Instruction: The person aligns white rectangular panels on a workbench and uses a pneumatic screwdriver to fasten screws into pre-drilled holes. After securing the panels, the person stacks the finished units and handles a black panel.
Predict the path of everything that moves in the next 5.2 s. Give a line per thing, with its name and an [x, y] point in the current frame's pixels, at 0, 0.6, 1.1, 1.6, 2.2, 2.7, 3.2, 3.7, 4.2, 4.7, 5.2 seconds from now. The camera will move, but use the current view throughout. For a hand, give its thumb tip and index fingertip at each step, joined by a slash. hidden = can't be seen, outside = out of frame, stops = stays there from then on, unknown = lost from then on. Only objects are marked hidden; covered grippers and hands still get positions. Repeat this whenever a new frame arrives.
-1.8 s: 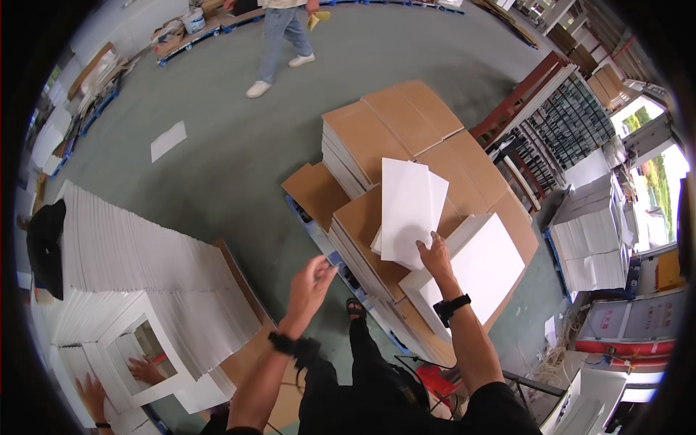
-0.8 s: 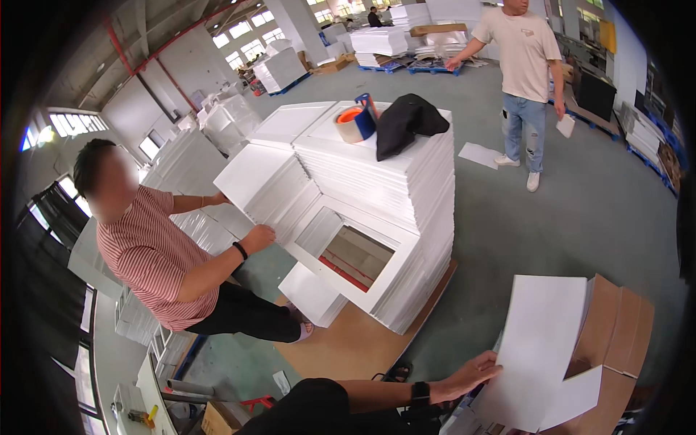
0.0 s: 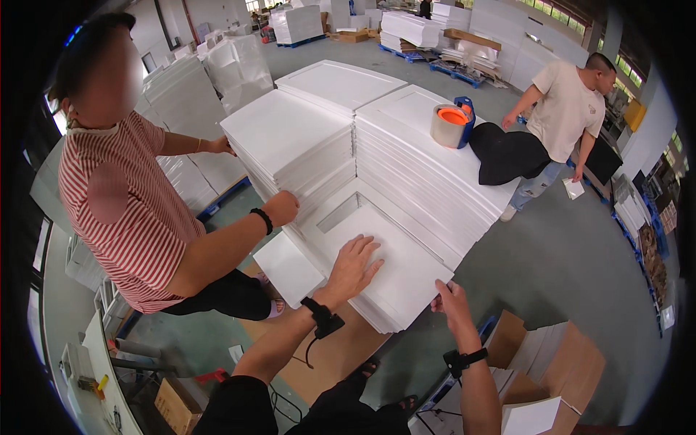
small white sheet: [388, 263] [382, 249] [371, 232] [371, 232] [371, 232] [371, 232] [371, 232] [371, 232] hidden hidden hidden
large white sheet: outside outside outside outside outside outside [550, 409] [520, 340] [424, 274] [386, 249] [387, 248]
left hand: [381, 264]/[378, 248] [371, 251]/[367, 230] [388, 259]/[388, 236] outside outside outside [484, 418]/[487, 415] [462, 396]/[467, 386] [393, 352]/[391, 347] [359, 247]/[356, 232] [360, 225]/[356, 210]
right hand: [440, 280]/[435, 290] [459, 324]/[458, 321] [467, 429]/[463, 427] outside outside outside outside [492, 421]/[487, 414] [468, 348]/[465, 361] [437, 299]/[433, 304] [432, 295]/[425, 311]

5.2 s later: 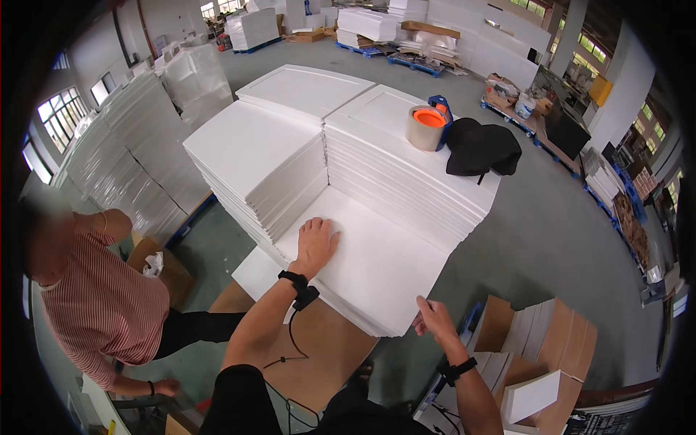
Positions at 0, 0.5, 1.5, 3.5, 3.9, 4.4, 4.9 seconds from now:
left hand: [336, 235]/[330, 221] [342, 209]/[335, 194] [325, 202]/[323, 188] [320, 328]/[315, 307] [377, 372]/[374, 351] [386, 306]/[388, 288] [362, 421]/[363, 408]
right hand: [420, 297]/[415, 313] [421, 298]/[419, 319] [409, 269]/[429, 271] [420, 427]/[420, 420] outside outside outside

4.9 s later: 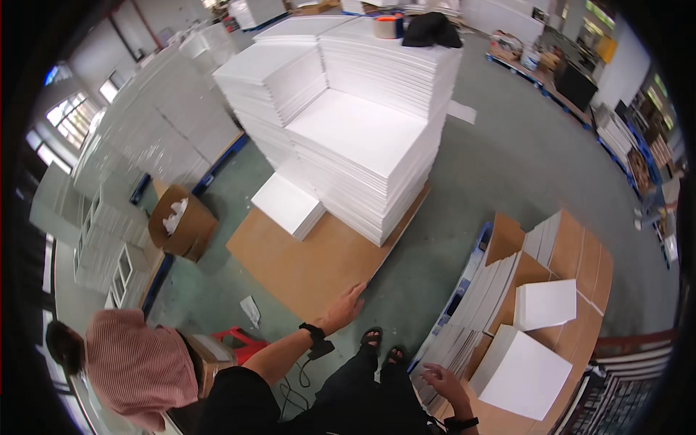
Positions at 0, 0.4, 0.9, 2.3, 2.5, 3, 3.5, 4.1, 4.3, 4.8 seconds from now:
red stool with cardboard seat: outside outside outside [383, 427] [383, 420] [369, 406] [376, 422] [382, 416] stops
left hand: [361, 302]/[362, 287] [327, 432]/[329, 431] outside outside outside outside/[372, 426] outside unknown
right hand: [425, 374]/[427, 365] [401, 370]/[400, 360] [338, 397]/[337, 386] outside outside outside outside stops

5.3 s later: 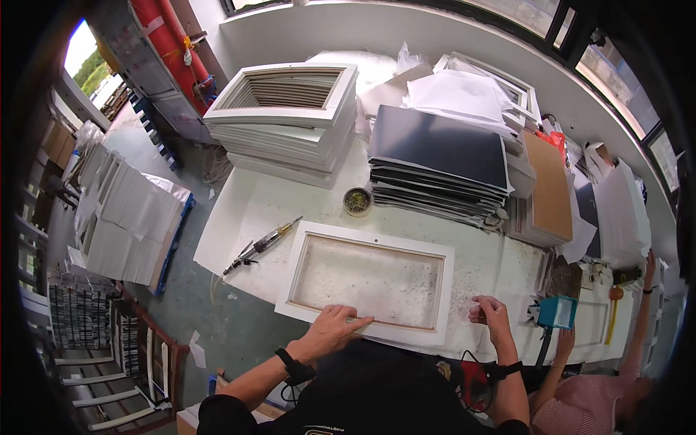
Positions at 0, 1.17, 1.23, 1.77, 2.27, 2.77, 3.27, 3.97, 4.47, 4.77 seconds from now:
white rectangular frame: [368, 283] [378, 273] stops
black panel: [440, 147] [440, 147] [440, 147] [431, 137] [433, 140] [458, 132] [459, 125] [428, 118] [391, 279] [401, 279]
thin white separator paper: hidden hidden hidden hidden [472, 186] [463, 179] [492, 162] [461, 96] stops
left hand: [358, 334]/[373, 317] [375, 166]/[360, 152] [410, 174]/[393, 156] [424, 176]/[406, 153] [403, 184]/[389, 158] [401, 182]/[398, 158] [462, 155]/[471, 132] [400, 154]/[430, 128] [385, 325]/[399, 308] [305, 284]/[302, 271]
right hand: [482, 297]/[473, 300] [471, 160]/[469, 164] [468, 164]/[465, 169] [478, 157]/[477, 163] [511, 172]/[511, 178] [524, 156]/[525, 162] [527, 142]/[526, 149] [546, 141]/[532, 138] [470, 274]/[462, 272] [466, 279]/[459, 277]

